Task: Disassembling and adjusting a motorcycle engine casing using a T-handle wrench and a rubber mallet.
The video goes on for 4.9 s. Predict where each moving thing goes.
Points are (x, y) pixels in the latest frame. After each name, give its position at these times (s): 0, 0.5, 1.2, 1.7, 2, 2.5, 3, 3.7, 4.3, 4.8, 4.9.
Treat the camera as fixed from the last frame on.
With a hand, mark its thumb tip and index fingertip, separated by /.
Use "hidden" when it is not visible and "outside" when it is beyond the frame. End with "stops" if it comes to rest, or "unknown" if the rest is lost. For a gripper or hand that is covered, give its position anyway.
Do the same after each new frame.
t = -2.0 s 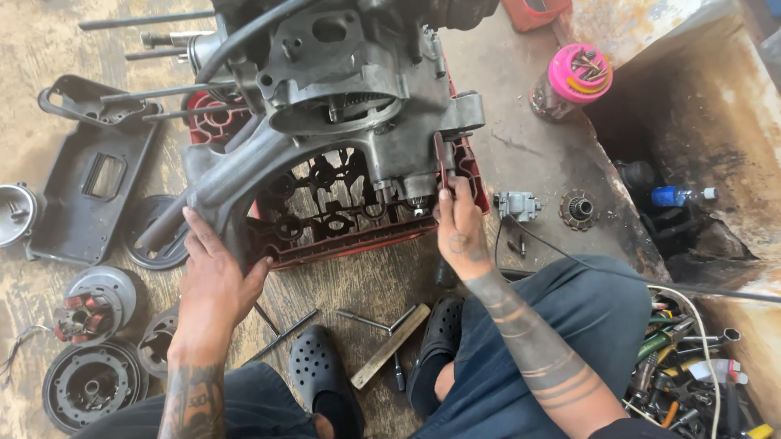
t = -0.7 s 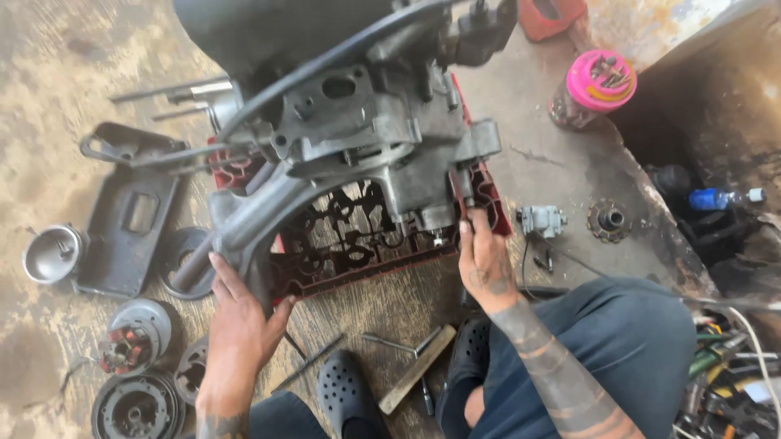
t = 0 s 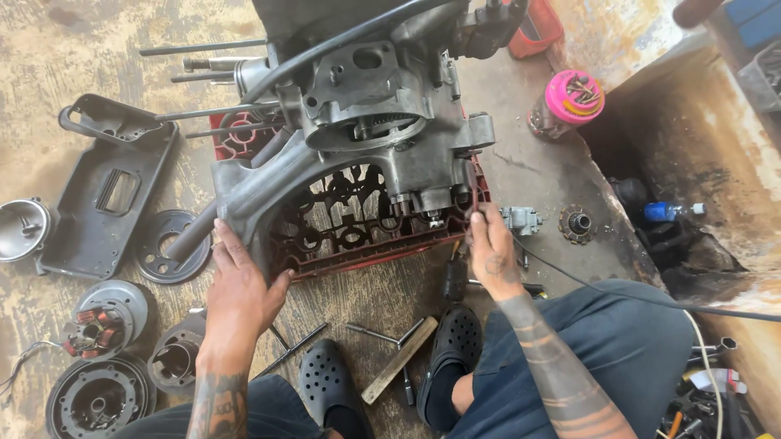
small red-handled brush: (473, 195) (464, 204) (467, 196) (464, 211) (474, 203) (465, 202) (458, 192) (460, 192) (461, 190) (451, 191) (452, 189)
right hand: (481, 215)/(465, 215) (471, 226)/(463, 226) (475, 219)/(467, 222) (475, 238)/(464, 241) (486, 225)/(476, 226) (473, 223)/(467, 222) (468, 216)/(461, 214) (468, 211)/(460, 210) (470, 210)/(463, 213) (461, 217)/(454, 219) (460, 214)/(453, 217)

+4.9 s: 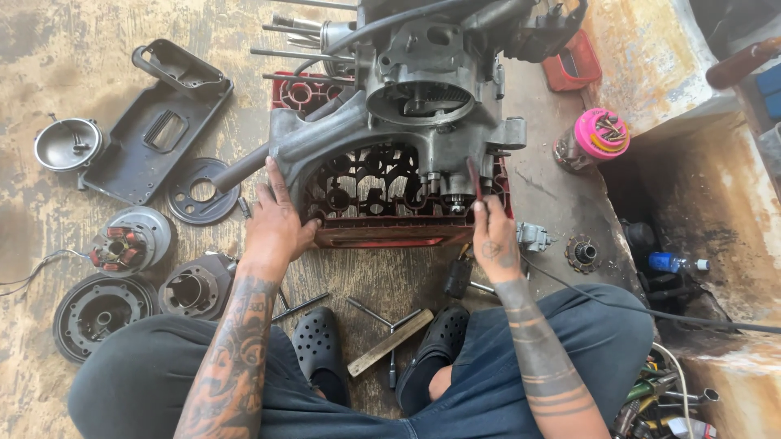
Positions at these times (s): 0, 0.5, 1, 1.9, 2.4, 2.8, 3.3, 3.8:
small red-handled brush: (476, 185) (498, 179) (484, 193) (481, 185) (486, 193) (375, 275) (394, 298) (406, 292)
wooden-handled wire brush: (389, 343) (389, 343) (389, 343) (389, 343) (389, 343) (389, 343) (389, 343) (391, 361)
right hand: (481, 207)/(473, 210) (501, 198)/(491, 202) (481, 215)/(478, 217) (472, 214)/(479, 175) (470, 214)/(474, 191) (393, 304)/(389, 292) (404, 332)/(384, 315) (397, 331)/(390, 323)

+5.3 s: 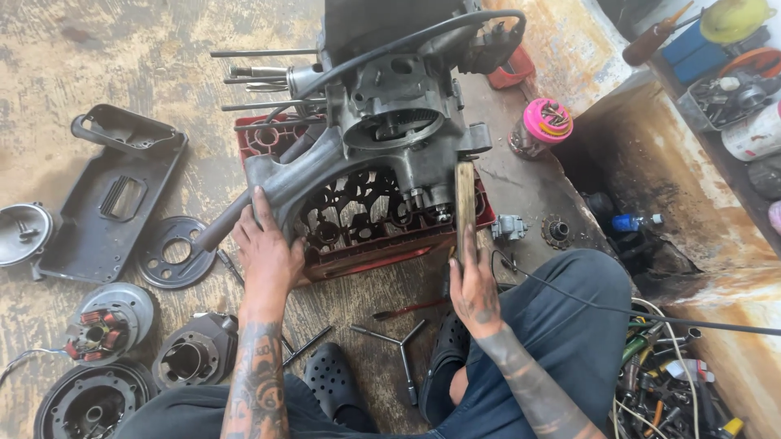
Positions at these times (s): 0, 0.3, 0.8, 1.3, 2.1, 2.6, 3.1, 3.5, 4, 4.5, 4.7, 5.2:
wooden-handled wire brush: (465, 212) (465, 213) (466, 212) (460, 210) (455, 200) (464, 204) (496, 201) (477, 222) (476, 223) (474, 219) (479, 225) (481, 138)
right hand: (452, 261)/(467, 223) (451, 261)/(467, 223) (456, 255)/(469, 219) (449, 253)/(464, 217) (445, 241)/(459, 202) (459, 244)/(470, 205) (490, 234)/(509, 206) (472, 258)/(483, 226) (472, 260)/(481, 229) (468, 257)/(478, 225) (470, 259)/(481, 228) (463, 177)/(475, 144)

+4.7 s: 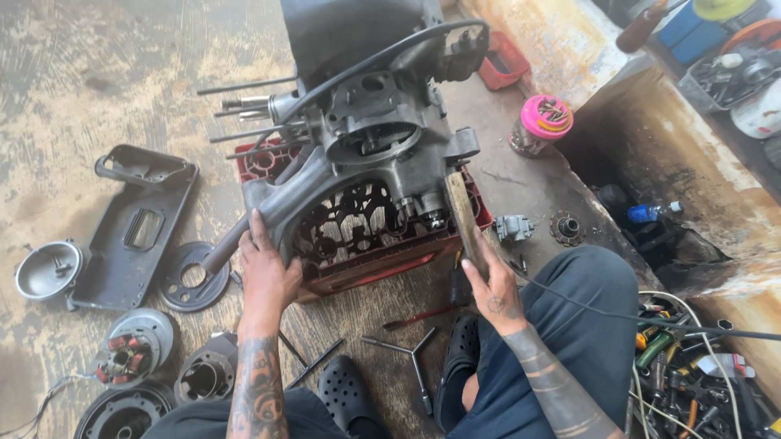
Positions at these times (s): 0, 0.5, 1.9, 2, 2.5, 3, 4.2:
wooden-handled wire brush: (466, 223) (460, 138) (501, 177) (484, 175) (489, 171) (476, 164) (461, 179)
right hand: (465, 257)/(474, 226) (453, 178)/(462, 144) (494, 202)/(510, 178) (475, 207)/(492, 180) (486, 204)/(500, 175) (466, 193)/(477, 162) (463, 209)/(471, 180)

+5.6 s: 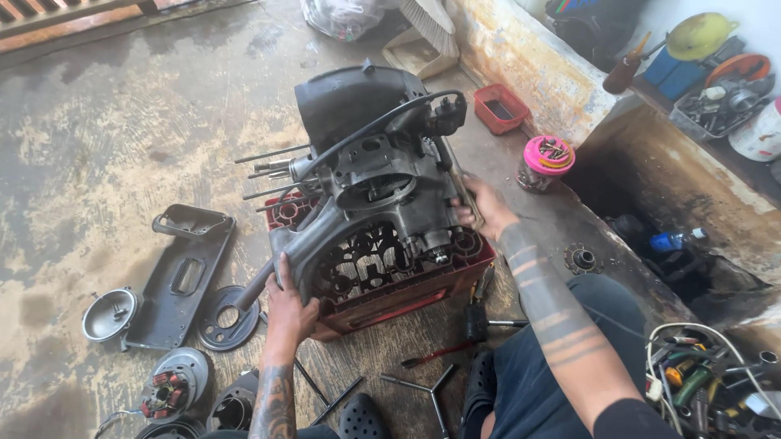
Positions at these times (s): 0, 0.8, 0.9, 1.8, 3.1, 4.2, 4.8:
wooden-handled wire brush: (459, 180) (448, 175) (449, 186) (446, 206) (403, 149) (409, 138) (384, 144)
right hand: (463, 178)/(457, 177) (443, 186)/(447, 170) (445, 225)/(450, 197) (453, 239)/(452, 202) (435, 171)/(414, 142) (447, 155)/(425, 132) (437, 141)/(399, 133)

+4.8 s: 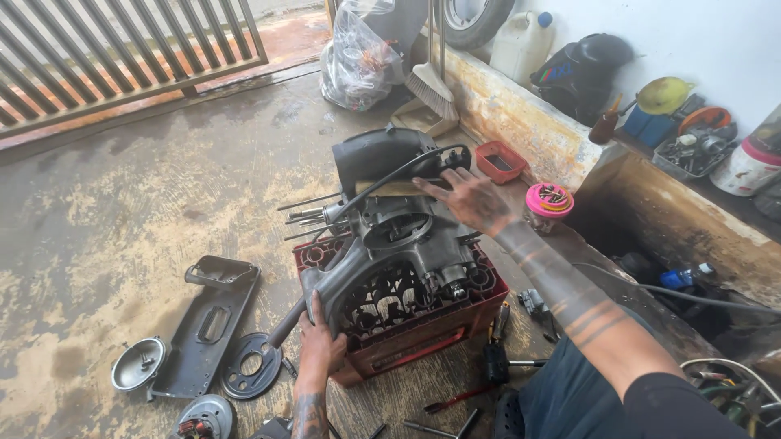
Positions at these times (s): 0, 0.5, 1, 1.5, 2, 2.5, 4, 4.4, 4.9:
wooden-handled wire brush: (403, 189) (463, 193) (430, 180) (405, 189) (478, 213) (461, 221) (471, 274) (471, 268) (496, 251)
right hand: (448, 186)/(416, 180) (493, 215)/(480, 188) (463, 189)/(444, 173) (446, 186)/(418, 178) (502, 241)/(491, 210) (472, 248)/(471, 221) (485, 284)/(484, 274) (487, 280)/(488, 276) (509, 265)/(511, 253)

